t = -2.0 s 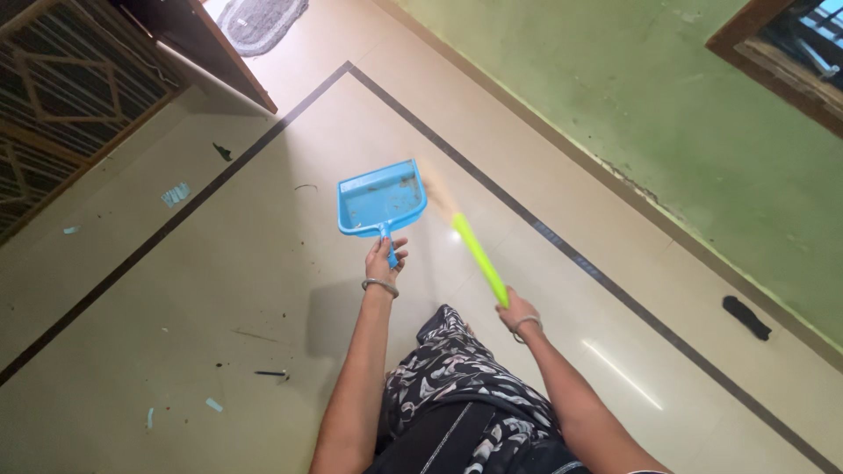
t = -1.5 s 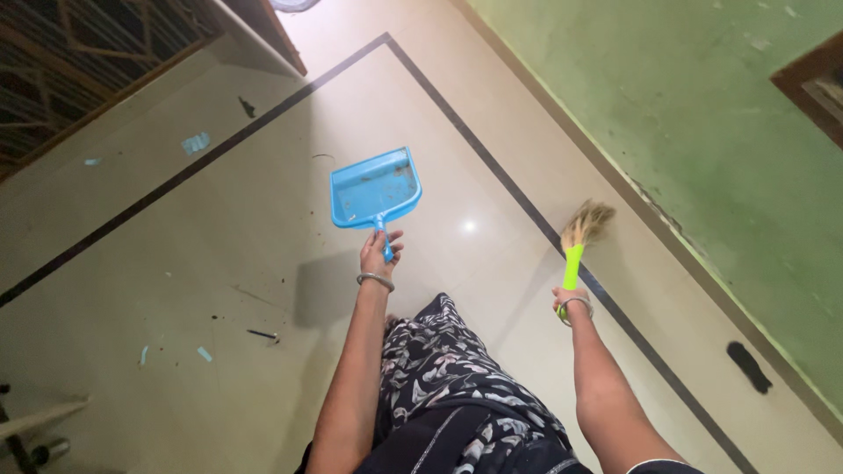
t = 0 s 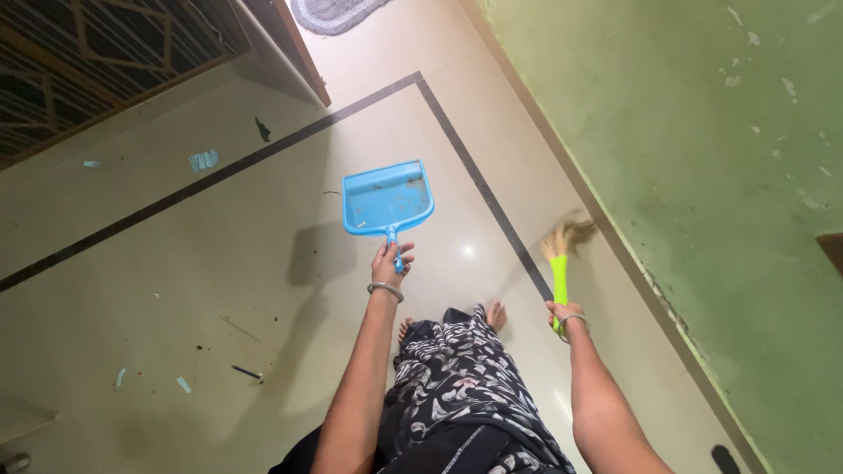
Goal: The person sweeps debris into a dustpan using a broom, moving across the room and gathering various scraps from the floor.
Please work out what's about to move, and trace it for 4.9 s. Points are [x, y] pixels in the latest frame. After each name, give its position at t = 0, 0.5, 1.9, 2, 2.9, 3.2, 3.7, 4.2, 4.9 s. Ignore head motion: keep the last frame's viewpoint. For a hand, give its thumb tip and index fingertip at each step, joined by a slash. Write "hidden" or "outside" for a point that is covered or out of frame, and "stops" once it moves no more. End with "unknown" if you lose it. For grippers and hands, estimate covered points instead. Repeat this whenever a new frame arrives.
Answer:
blue plastic dustpan: [387, 199] [394, 185] [398, 117] [393, 106] [323, 137] [310, 165] [330, 200] [351, 254] [376, 306]
grass broom with green handle: [560, 265] [463, 223] [474, 129] [476, 111] [416, 99] [369, 103] [423, 141] [387, 170] [356, 173]
left hand: [393, 243]/[396, 237] [406, 230]/[409, 225] [418, 156]/[417, 152] [414, 147]/[414, 143] [365, 168]/[363, 165] [361, 186]/[356, 184] [377, 205]/[369, 204] [396, 246]/[387, 246] [418, 287]/[409, 288]
right hand: [543, 300]/[549, 306] [505, 277]/[507, 259] [538, 173]/[534, 164] [539, 169]/[536, 152] [463, 128]/[464, 126] [440, 119]/[439, 115] [478, 138]/[477, 133] [475, 121]/[444, 121] [423, 149]/[412, 159]

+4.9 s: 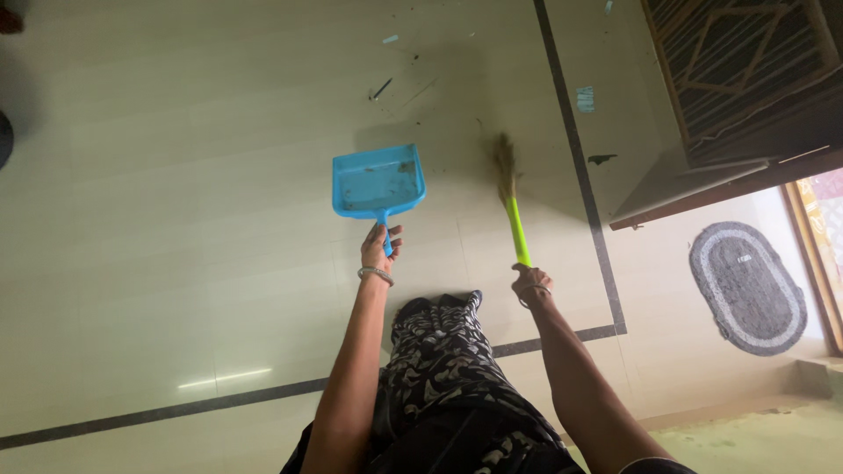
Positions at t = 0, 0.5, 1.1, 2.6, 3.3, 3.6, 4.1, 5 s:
blue plastic dustpan: [378, 182] [374, 180] [357, 190] [278, 115] [273, 100] [279, 75] [264, 49] [283, 14]
grass broom with green handle: [512, 205] [410, 218] [492, 191] [376, 126] [407, 124] [445, 102] [345, 93] [451, 54]
dark pen: [381, 90] [381, 90] [381, 90] [381, 90] [381, 90] [381, 90] [381, 90] outside
left hand: [383, 225]/[386, 219] [378, 223]/[381, 217] [362, 229]/[366, 224] [296, 140]/[300, 136] [285, 132]/[289, 129] [286, 110]/[292, 108] [271, 81]/[279, 82] [289, 42]/[298, 46]
right hand: [519, 278]/[512, 265] [460, 288]/[449, 276] [474, 260]/[473, 238] [385, 208]/[380, 194] [406, 179]/[406, 167] [426, 167]/[431, 154] [371, 167]/[368, 159] [441, 123]/[443, 112]

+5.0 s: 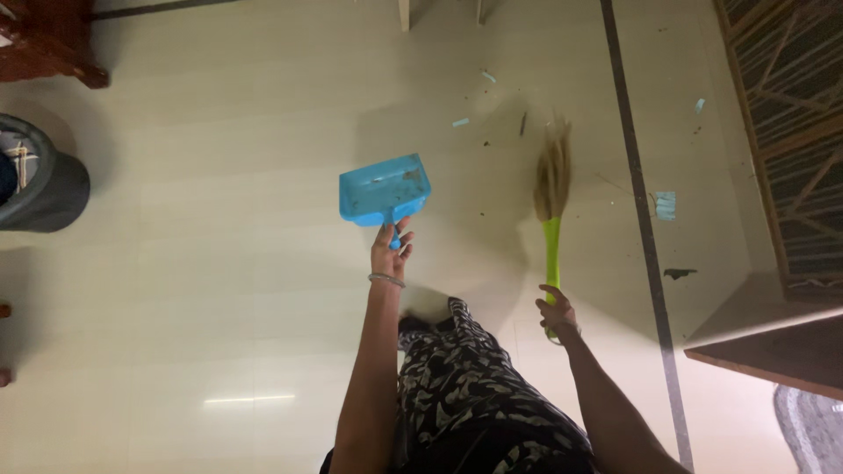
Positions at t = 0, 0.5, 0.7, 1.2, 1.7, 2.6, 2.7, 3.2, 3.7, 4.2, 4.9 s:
blue plastic dustpan: [383, 190] [377, 166] [367, 157] [366, 150] [373, 137] [311, 110] [311, 101] [315, 70] [309, 59] [325, 35] [323, 37]
grass broom with green handle: [552, 225] [437, 206] [402, 210] [495, 186] [507, 182] [436, 149] [455, 137] [447, 111] [373, 130] [469, 80] [390, 79]
dark pen: [523, 124] [546, 109] stops
light blue paper strip: [487, 76] [487, 76] [487, 76] [487, 76] [487, 76] [487, 76] [487, 76] [487, 76] [487, 76] [474, 11] [600, 47]
left hand: [388, 224]/[393, 215] [378, 197]/[386, 193] [368, 190]/[376, 184] [370, 183]/[374, 178] [380, 177]/[383, 170] [318, 146]/[324, 141] [319, 140]/[324, 135] [321, 109]/[327, 105] [313, 96]/[320, 95] [329, 75]/[335, 73] [324, 74]/[333, 73]
right hand: [534, 300]/[535, 283] [466, 293]/[457, 275] [442, 267]/[431, 257] [491, 241]/[489, 225] [488, 266]/[491, 251] [443, 202]/[439, 190] [448, 191]/[447, 177] [429, 193]/[433, 180] [401, 177]/[397, 174] [456, 134]/[458, 123] [400, 153]/[401, 140]

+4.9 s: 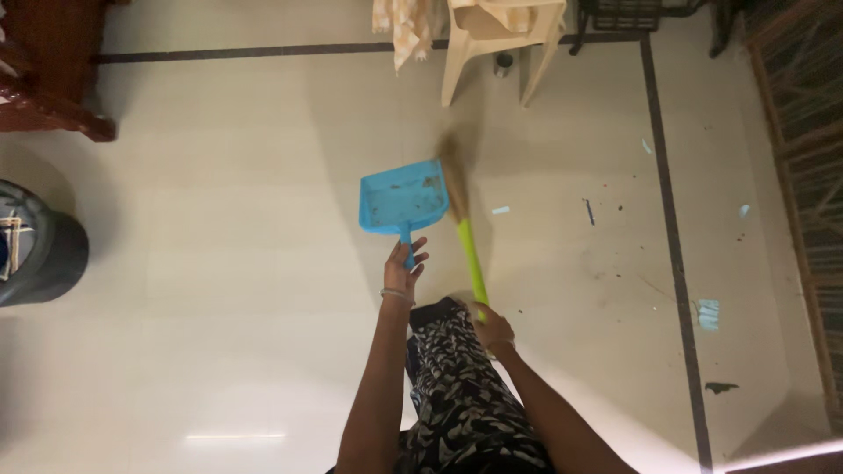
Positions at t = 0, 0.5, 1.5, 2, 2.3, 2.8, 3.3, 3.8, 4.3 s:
blue plastic dustpan: [403, 198] [391, 163] [440, 131] [439, 108] [445, 88] [449, 53] [497, 24] outside outside
grass broom with green handle: [465, 228] [472, 170] [546, 249] [539, 170] [494, 165] [429, 109] [506, 84] [545, 32] [543, 19]
plastic chair draped with checked cloth: [477, 29] [477, 29] [477, 29] [477, 29] [477, 29] [477, 29] [477, 29] [477, 29] outside
left hand: [404, 242]/[409, 232] [394, 211]/[396, 203] [433, 179]/[436, 172] [429, 152]/[435, 146] [434, 133]/[439, 128] [435, 98]/[443, 96] [470, 64]/[478, 68] [528, 33]/[536, 33] outside
right hand: [475, 316]/[474, 297] [485, 228]/[480, 215] [540, 309]/[537, 292] [519, 263]/[518, 246] [464, 204]/[462, 195] [432, 185]/[426, 180] [477, 122]/[471, 127] [534, 32]/[525, 45] [534, 11]/[525, 20]

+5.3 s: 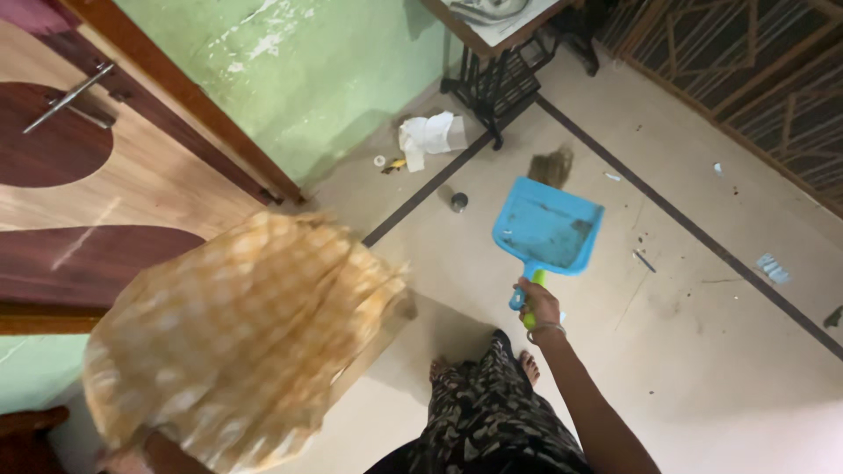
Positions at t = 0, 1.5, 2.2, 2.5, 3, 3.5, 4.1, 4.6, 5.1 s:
blue plastic dustpan: [547, 228] [371, 223] [354, 174] [344, 148] [333, 134] [342, 127] [353, 108] [356, 120] [385, 111]
grass broom with green handle: [539, 278] [520, 275] [412, 248] [429, 202] [378, 193] [408, 135] [412, 126] [441, 122] [458, 154]
plastic chair draped with checked cloth: [244, 340] [213, 257] stops
crumpled white tissue: [427, 133] [427, 133] [427, 133] [427, 133] [427, 133] [427, 133] [476, 114] [478, 126] [488, 134]
flat white paper napkin: [454, 133] [454, 133] [454, 133] [454, 133] [454, 133] [454, 133] [412, 15] [436, 34] [436, 34]
left hand: [169, 400]/[145, 437] [383, 264]/[380, 265] [360, 217]/[363, 214] [351, 190]/[358, 192] [343, 175]/[348, 177] [342, 167]/[348, 167] [348, 150]/[355, 150] [351, 161]/[356, 162] [375, 152]/[382, 154]
right hand: [523, 280]/[518, 286] [526, 345]/[522, 330] [468, 291]/[456, 287] [472, 266]/[463, 257] [434, 239]/[423, 232] [421, 174]/[416, 168] [399, 187]/[402, 176] [437, 138]/[436, 136] [441, 194]/[443, 183]

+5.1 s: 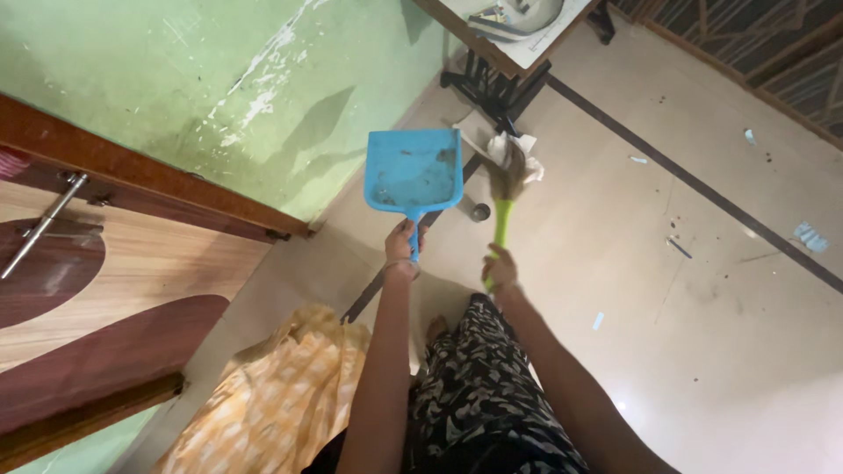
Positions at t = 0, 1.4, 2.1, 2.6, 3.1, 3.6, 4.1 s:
blue plastic dustpan: [414, 171] [395, 159] [378, 184] [410, 164] [364, 166] [336, 173] [359, 165]
grass broom with green handle: [503, 208] [437, 221] [480, 213] [578, 220] [435, 235] [408, 234] [439, 193]
crumpled white tissue: [516, 155] [631, 177] [631, 177] [672, 186] [702, 195] stops
flat white paper napkin: [521, 156] [521, 156] [521, 156] [640, 153] stops
small yellow and black scrap: hidden hidden [460, 147] [504, 136] stops
left hand: [411, 221]/[416, 219] [396, 214]/[401, 210] [380, 235]/[384, 231] [407, 217]/[411, 213] [362, 216]/[371, 216] [337, 225]/[346, 227] [358, 218]/[365, 215]
right hand: [490, 257]/[490, 242] [447, 311]/[441, 290] [461, 253]/[460, 240] [533, 283]/[536, 264] [454, 331]/[453, 312] [438, 298]/[433, 288] [449, 265]/[443, 245]

